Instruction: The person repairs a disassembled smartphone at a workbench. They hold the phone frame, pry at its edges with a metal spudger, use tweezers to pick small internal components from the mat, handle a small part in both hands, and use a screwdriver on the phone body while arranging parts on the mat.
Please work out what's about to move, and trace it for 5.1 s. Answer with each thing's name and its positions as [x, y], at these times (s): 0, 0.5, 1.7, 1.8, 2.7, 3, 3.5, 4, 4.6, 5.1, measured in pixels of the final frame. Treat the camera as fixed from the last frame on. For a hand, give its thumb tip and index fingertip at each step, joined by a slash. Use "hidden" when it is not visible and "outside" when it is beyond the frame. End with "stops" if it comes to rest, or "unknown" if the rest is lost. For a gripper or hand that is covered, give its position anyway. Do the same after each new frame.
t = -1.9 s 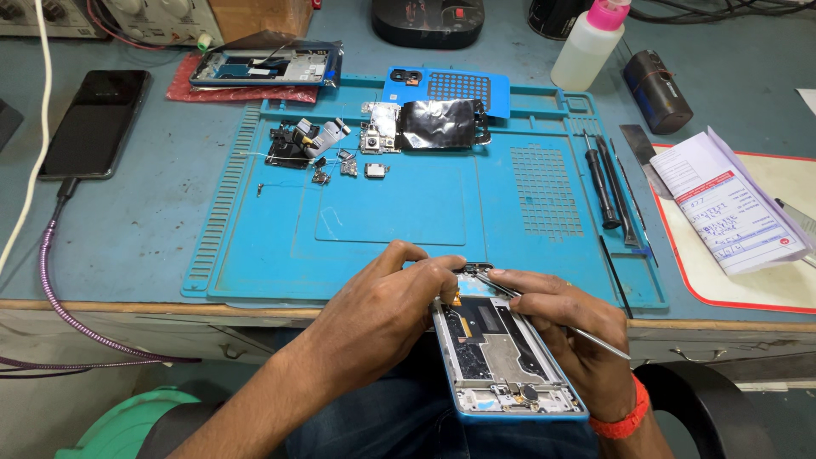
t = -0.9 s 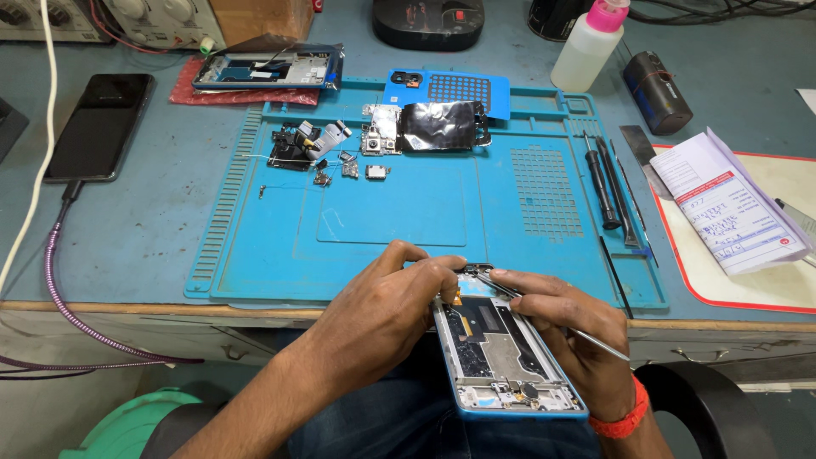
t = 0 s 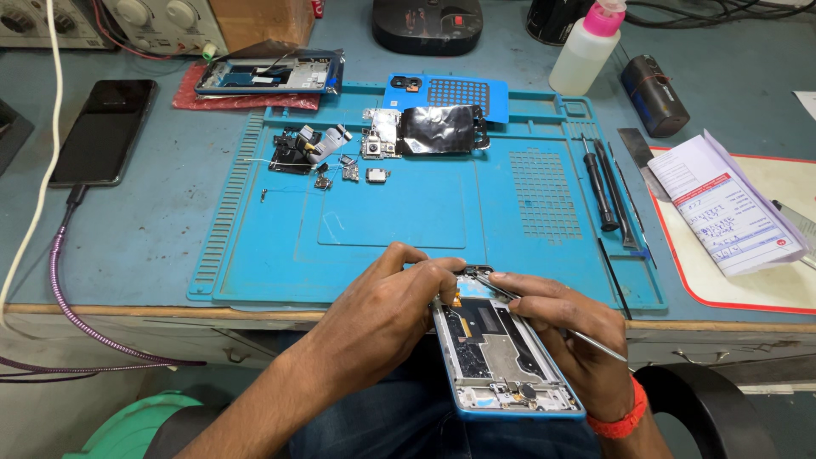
opened blue phone frame: [500, 347] [498, 343] [458, 375] [459, 376] [456, 376] [452, 380] [429, 301] [417, 287] stops
metal tweezers: [555, 321] [554, 321] [465, 260] [466, 262] [462, 265] [463, 252] [505, 191] [493, 198] [481, 206] [487, 208]
small square phone component: hidden hidden hidden hidden hidden hidden [484, 215] [475, 220] [454, 247] [439, 250]
left hand: [437, 311]/[443, 291] [434, 314]/[443, 290] [411, 335]/[423, 309] [412, 335]/[422, 308] [408, 337]/[422, 308] [405, 337]/[422, 311] [390, 313]/[398, 300] [425, 336]/[418, 300] [443, 258]/[455, 234] [427, 255]/[442, 236]
right hand: [525, 313]/[511, 304] [526, 313]/[511, 298] [464, 286]/[460, 279] [466, 286]/[461, 277] [457, 277]/[453, 270] [465, 266]/[458, 261] [499, 201]/[497, 215] [490, 209]/[487, 229] [480, 232]/[472, 261] [482, 229]/[465, 246]

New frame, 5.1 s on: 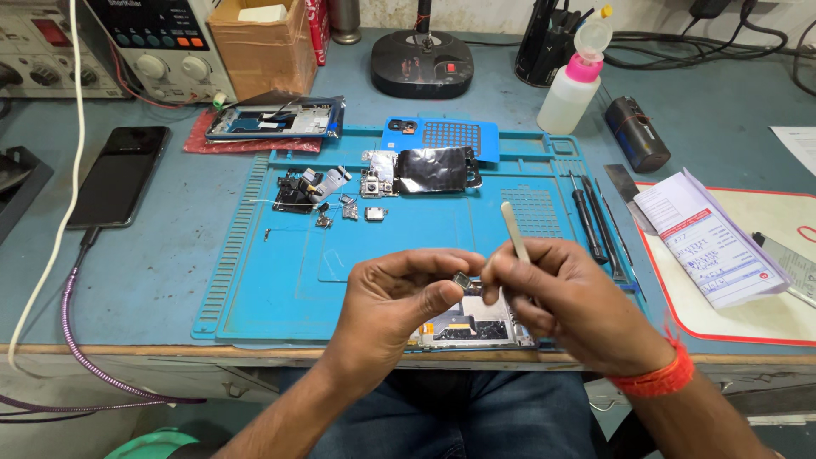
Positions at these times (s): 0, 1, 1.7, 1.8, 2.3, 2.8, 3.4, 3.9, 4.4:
small square phone component: [464, 283] [470, 292] [475, 307] [476, 308] [480, 311] [474, 300] [475, 313] [484, 332] [482, 331]
left hand: [454, 289]/[466, 270] [457, 300]/[465, 282] [471, 316]/[476, 295] [472, 318]/[477, 297] [473, 321]/[473, 290] [466, 312]/[445, 271] [471, 327]/[458, 294] [478, 350]/[443, 289] [464, 338]/[439, 272]
right hand: [504, 262]/[487, 279] [494, 297]/[485, 294] [486, 313]/[493, 304] [485, 314]/[496, 304] [491, 318]/[501, 314] [494, 304]/[485, 296] [483, 322]/[497, 313] [497, 336]/[505, 339] [543, 301]/[545, 309]

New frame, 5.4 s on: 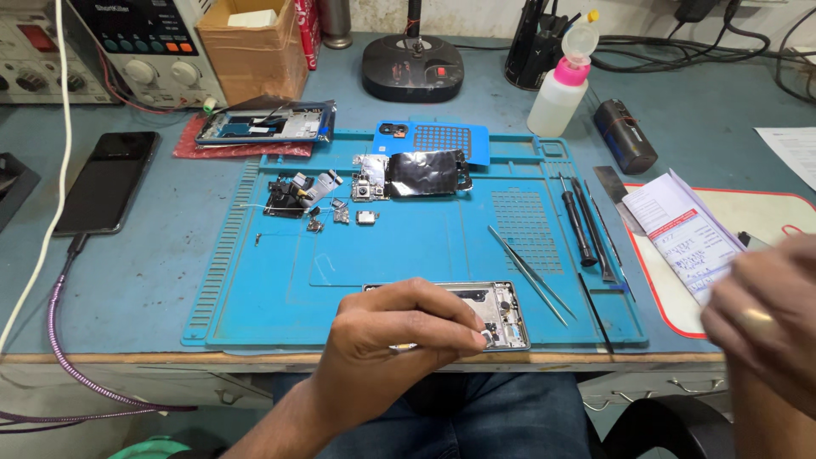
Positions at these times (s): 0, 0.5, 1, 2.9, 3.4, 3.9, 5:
small square phone component: [487, 337] [493, 346] [496, 328] [411, 279] [413, 272] [416, 267] [474, 285]
black cleaning brush: hidden hidden hidden outside [557, 7] hidden [539, 286]
left hand: [471, 351]/[478, 344] [473, 366]/[487, 354] [488, 354]/[480, 315] [403, 287]/[396, 274] unknown
right hand: [806, 292]/outside [530, 363]/[515, 287] [514, 345]/[548, 258] outside outside outside [517, 285]/[515, 261]

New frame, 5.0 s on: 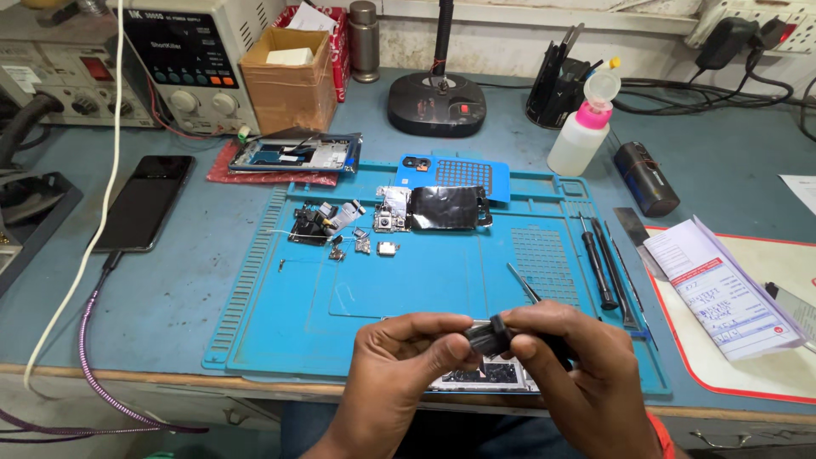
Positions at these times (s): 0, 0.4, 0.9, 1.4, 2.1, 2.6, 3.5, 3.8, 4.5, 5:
small square phone component: [469, 339] [472, 337] [469, 345] [462, 334] [499, 414] [509, 422] [493, 358] [481, 341] [496, 281] [500, 289]
black cleaning brush: [535, 344] [532, 345] [528, 353] [540, 336] [610, 448] [626, 433] [577, 369] [559, 354] [571, 288] [581, 294]
left hand: [461, 342]/[472, 329] [466, 346]/[471, 327] [467, 349]/[477, 334] [452, 341]/[460, 323] [486, 426]/[482, 395] [494, 434]/[490, 401] [483, 375]/[488, 340] [476, 355]/[479, 333] [494, 296]/[492, 272] [496, 305]/[497, 279]
right hand: [512, 342]/[511, 318] [502, 345]/[509, 323] [499, 354]/[506, 331] [529, 335]/[533, 314] [512, 448]/[518, 384] [524, 437]/[534, 409] [508, 371]/[513, 356] [495, 351]/[490, 335] [509, 289]/[507, 277] [515, 301]/[513, 285]

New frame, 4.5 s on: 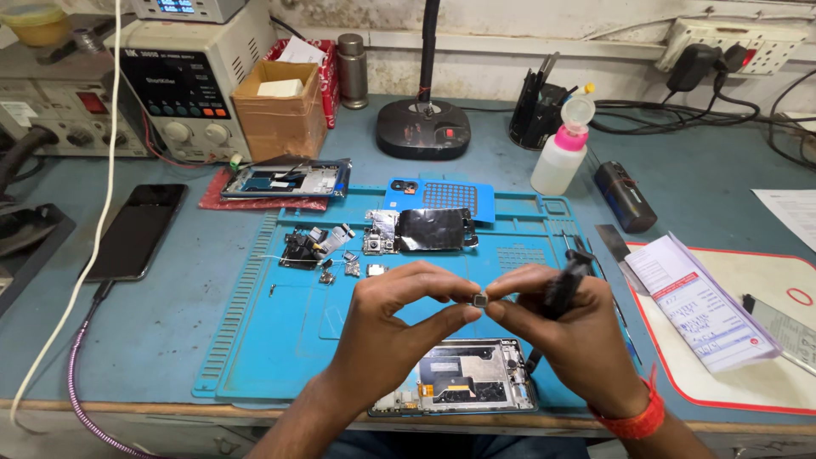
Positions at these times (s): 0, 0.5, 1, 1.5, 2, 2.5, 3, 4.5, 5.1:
small square phone component: [479, 301] [483, 309] [483, 313] [483, 309] [487, 314] [483, 314] [405, 277] [366, 280] [350, 285]
black cleaning brush: [555, 306] [565, 311] [565, 316] [567, 315] [567, 318] [564, 323] [614, 294] [613, 293] [603, 292]
left hand: [476, 317]/[474, 292] [479, 325]/[478, 299] [478, 327]/[478, 301] [479, 330]/[481, 297] [486, 335]/[484, 303] [481, 332]/[482, 301] [408, 295]/[402, 266] [363, 292]/[372, 281] [382, 380]/[386, 375]
right hand: [493, 309]/[491, 296] [499, 320]/[497, 304] [504, 317]/[504, 304] [504, 318]/[504, 300] [506, 317]/[504, 307] [504, 321]/[501, 304] [569, 281]/[562, 262] [574, 292]/[581, 274] [564, 295]/[567, 281]

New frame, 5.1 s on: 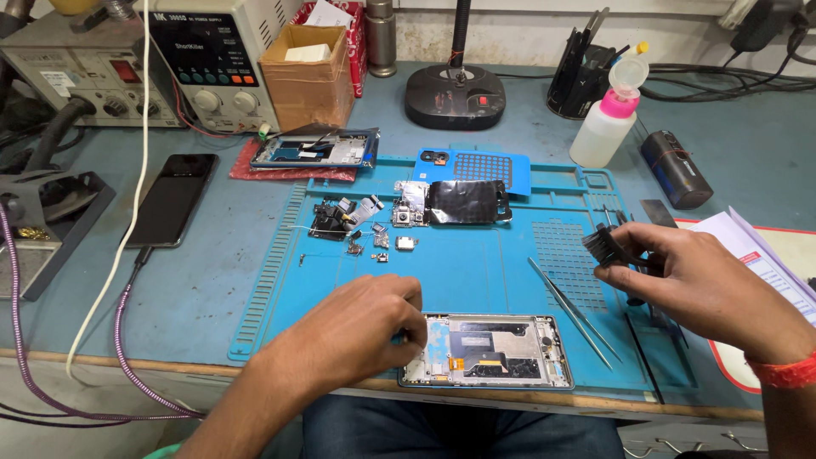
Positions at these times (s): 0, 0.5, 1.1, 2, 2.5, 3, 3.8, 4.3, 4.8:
black cleaning brush: [644, 272] [648, 274] [656, 272] [657, 280] [657, 268] [653, 273] [655, 278] [671, 268] [678, 277]
left hand: [411, 352]/[415, 348] [405, 349]/[401, 336] [343, 357]/[340, 345] [210, 401]/[227, 369] [181, 400]/[198, 366] [291, 381]/[311, 348] [499, 408]/[510, 338] [487, 400]/[495, 335] [476, 397]/[485, 323]
right hand: [601, 274]/[604, 260] [605, 274]/[602, 256] [610, 270]/[613, 261] [633, 263]/[628, 232] [635, 254]/[634, 216] [630, 255]/[632, 211] [654, 251]/[656, 225] [640, 255]/[655, 235] [629, 246]/[646, 239]

